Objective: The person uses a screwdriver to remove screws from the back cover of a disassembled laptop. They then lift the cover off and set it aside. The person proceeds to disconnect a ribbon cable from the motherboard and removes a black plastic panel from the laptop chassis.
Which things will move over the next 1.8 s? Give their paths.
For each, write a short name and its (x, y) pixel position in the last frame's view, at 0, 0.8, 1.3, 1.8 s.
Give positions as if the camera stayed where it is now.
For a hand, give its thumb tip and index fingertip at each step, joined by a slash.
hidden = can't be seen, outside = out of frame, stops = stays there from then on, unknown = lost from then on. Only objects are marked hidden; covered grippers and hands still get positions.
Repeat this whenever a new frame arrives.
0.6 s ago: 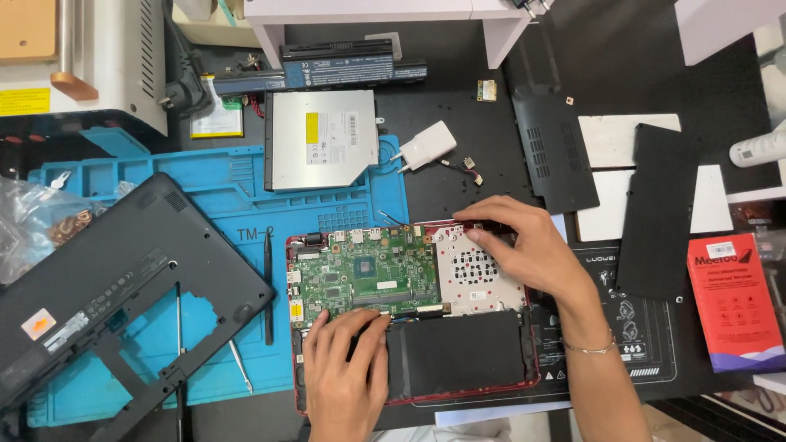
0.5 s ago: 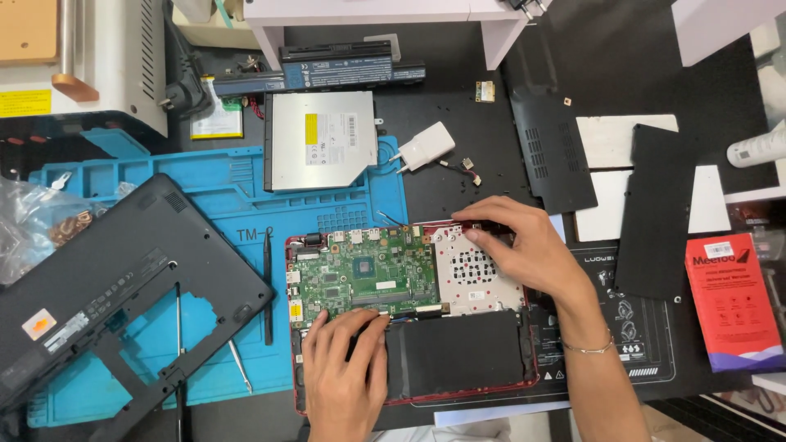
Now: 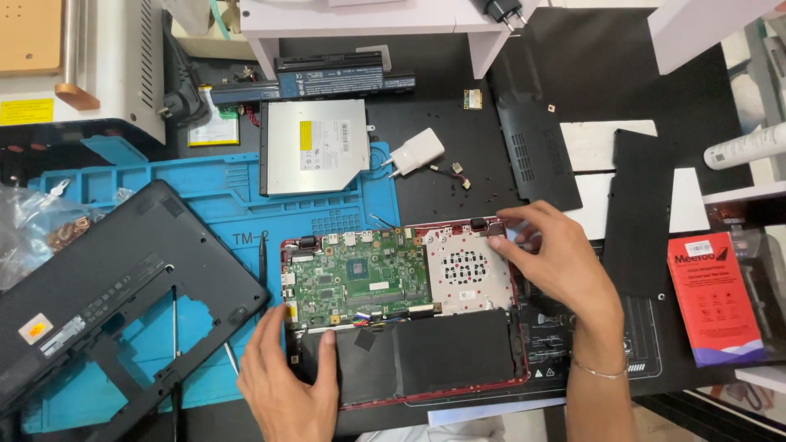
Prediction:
left hand: (330, 338)/(284, 308) (314, 348)/(266, 337) (312, 345)/(270, 335) (320, 334)/(281, 319)
right hand: (487, 242)/(496, 215) (522, 247)/(518, 224) (533, 250)/(529, 232) (528, 240)/(524, 223)

